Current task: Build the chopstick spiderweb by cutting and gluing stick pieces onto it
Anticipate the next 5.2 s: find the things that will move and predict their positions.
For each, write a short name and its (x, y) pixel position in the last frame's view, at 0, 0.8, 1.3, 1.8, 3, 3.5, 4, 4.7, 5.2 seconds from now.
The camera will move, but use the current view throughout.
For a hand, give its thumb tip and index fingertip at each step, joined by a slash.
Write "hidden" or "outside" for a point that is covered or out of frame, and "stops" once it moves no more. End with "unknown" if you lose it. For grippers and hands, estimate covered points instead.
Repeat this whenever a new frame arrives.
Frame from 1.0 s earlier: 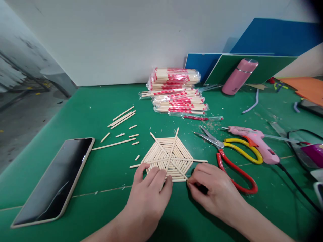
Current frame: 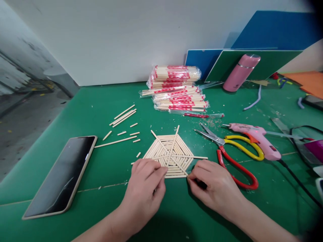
left hand: (163, 175)/(171, 172) (168, 181)/(174, 178) (170, 181)/(174, 178) (170, 180)/(172, 180) (157, 173)/(164, 168) (171, 176)/(175, 175) stops

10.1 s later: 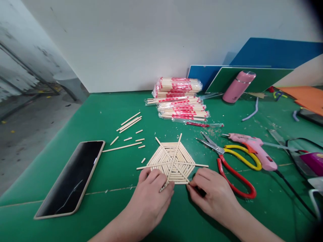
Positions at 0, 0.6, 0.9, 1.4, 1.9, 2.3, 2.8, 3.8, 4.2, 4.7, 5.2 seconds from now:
long wooden chopstick piece: (122, 147) (122, 147) (122, 147) (122, 147) (122, 147) (128, 145) (134, 145) (159, 189) (162, 190) stops
left hand: (171, 190)/(176, 187) (171, 190)/(175, 187) (172, 189)/(175, 187) (171, 189)/(175, 187) (144, 168)/(146, 167) (128, 149)/(128, 149) (137, 151)/(138, 149) (171, 187)/(168, 190) (171, 182)/(168, 191) stops
right hand: (191, 184)/(193, 191) (191, 185)/(194, 192) (191, 185)/(194, 192) (191, 184)/(194, 191) (192, 186)/(194, 193) (192, 186)/(195, 193) (192, 185)/(194, 191) (192, 185)/(192, 185) (190, 183)/(191, 186) (190, 183)/(191, 187) (191, 184)/(193, 189)

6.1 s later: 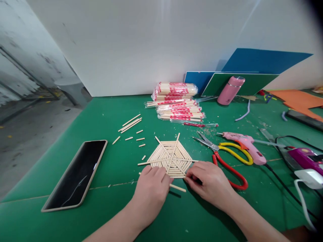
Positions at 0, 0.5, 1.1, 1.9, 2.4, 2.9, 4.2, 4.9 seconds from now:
long wooden chopstick piece: (163, 182) (162, 182) (163, 177) (158, 165) (172, 161) (167, 158) (163, 176) (163, 177)
left hand: (171, 177)/(168, 186) (171, 176)/(167, 184) (170, 174)/(167, 181) (161, 163)/(161, 155) (173, 164)/(175, 157) (170, 166)/(172, 160) (159, 177)/(163, 178) (158, 179)/(163, 179)
right hand: (188, 177)/(189, 181) (187, 177)/(190, 181) (187, 170)/(188, 175) (199, 158)/(195, 155) (194, 158)/(191, 156) (231, 171)/(229, 164) (191, 178)/(186, 173) (190, 177)/(187, 174)

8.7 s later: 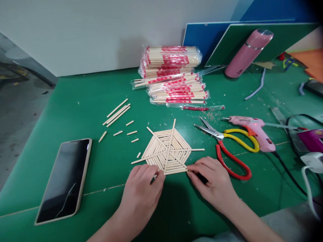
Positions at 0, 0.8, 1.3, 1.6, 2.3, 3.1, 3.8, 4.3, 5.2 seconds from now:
long wooden chopstick piece: (164, 174) (164, 174) (163, 173) (164, 174) (171, 182) (155, 145) (160, 154) (167, 159) (175, 173)
scissors with red and yellow handles: (226, 141) (226, 141) (226, 141) (226, 141) (226, 141) (244, 159) (187, 172) (188, 173) (193, 181)
left hand: (161, 177)/(163, 180) (160, 176)/(163, 180) (159, 177)/(163, 180) (161, 177)/(165, 181) (165, 188)/(170, 198) (153, 155)/(155, 155) (156, 163)/(160, 163) (162, 167)/(164, 163) (169, 179)/(174, 181)
right hand: (191, 173)/(186, 170) (191, 172)/(187, 170) (192, 173)/(187, 170) (192, 172)/(187, 170) (239, 151)/(238, 140) (248, 157)/(236, 146) (196, 205)/(192, 160) (196, 206)/(191, 161) (198, 193)/(189, 177)

